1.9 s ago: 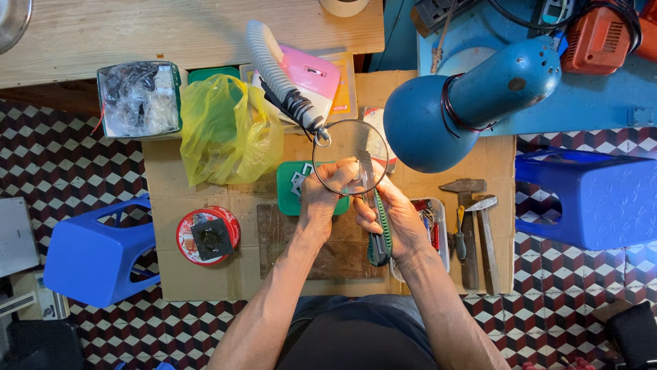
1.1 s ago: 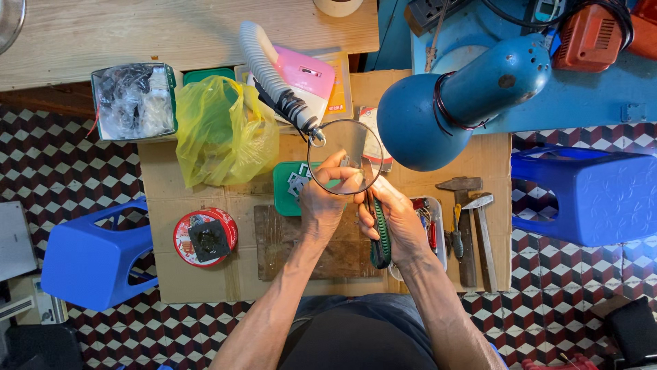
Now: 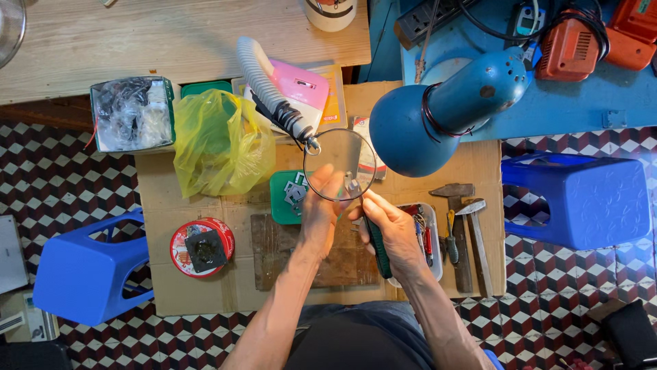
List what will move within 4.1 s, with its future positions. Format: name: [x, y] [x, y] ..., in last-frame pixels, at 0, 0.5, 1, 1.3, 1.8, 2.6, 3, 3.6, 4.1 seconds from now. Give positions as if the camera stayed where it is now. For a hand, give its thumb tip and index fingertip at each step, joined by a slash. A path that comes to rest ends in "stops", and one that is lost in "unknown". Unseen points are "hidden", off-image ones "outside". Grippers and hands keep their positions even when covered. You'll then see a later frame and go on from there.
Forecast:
green and black utility knife: [374, 234] [374, 240] [374, 241] [372, 240] [376, 241] [376, 243] [376, 245] [380, 249] [372, 242]
small flat metal bracket: [351, 186] [354, 197] [355, 198] [354, 201] [357, 202] [353, 202] stops
left hand: [335, 178]/[341, 174] [347, 179]/[358, 174] [347, 182]/[359, 177] [349, 182]/[355, 183] [349, 181]/[357, 183] [341, 189]/[348, 193] [340, 192]/[349, 192] [343, 188]/[353, 189] [343, 190]/[356, 188]
right hand: [369, 204]/[355, 194] [368, 215]/[359, 197] [366, 215]/[359, 197] [365, 217]/[359, 195] [366, 217]/[358, 198] [362, 218]/[357, 200] [368, 217]/[357, 201] stops

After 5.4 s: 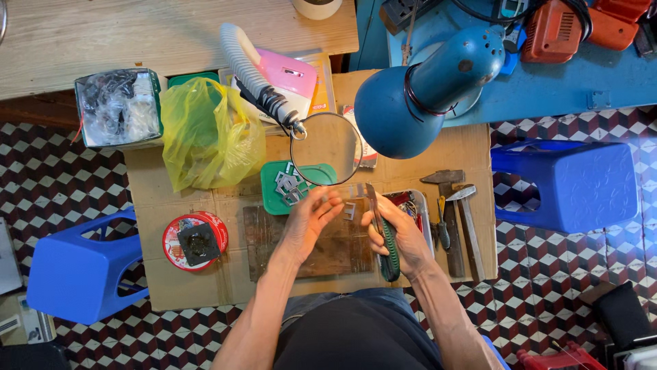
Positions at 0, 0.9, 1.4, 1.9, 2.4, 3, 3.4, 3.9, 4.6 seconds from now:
green and black utility knife: [384, 236] [386, 252] [368, 259] [357, 243] [362, 244] [355, 197] [354, 196] [353, 198] [352, 208]
small flat metal bracket: [358, 190] [362, 206] [349, 208] [344, 197] [328, 179] [331, 163] stops
left hand: [319, 188]/[331, 188] [313, 219]/[325, 210] [333, 237]/[325, 219] [336, 194]/[349, 191] [325, 177]/[333, 178] [324, 159]/[335, 162] [323, 155]/[334, 149] stops
right hand: [381, 204]/[364, 189] [392, 220]/[375, 218] [369, 229]/[359, 206] [354, 226]/[349, 200] [346, 225]/[349, 199] [336, 170]/[333, 169] [337, 168]/[336, 172] [334, 171]/[335, 175] [342, 173]/[340, 173]

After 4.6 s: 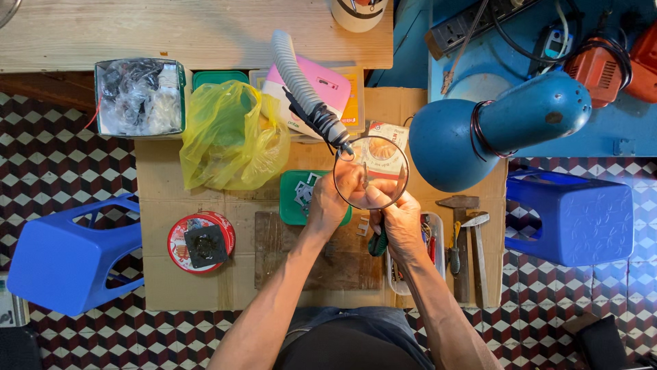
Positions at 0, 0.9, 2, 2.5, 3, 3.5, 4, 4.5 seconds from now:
left hand: [356, 173]/[364, 168] [360, 183]/[366, 176] [361, 183]/[366, 177] [362, 185]/[368, 178] [361, 194]/[364, 173] [362, 188]/[362, 177] stops

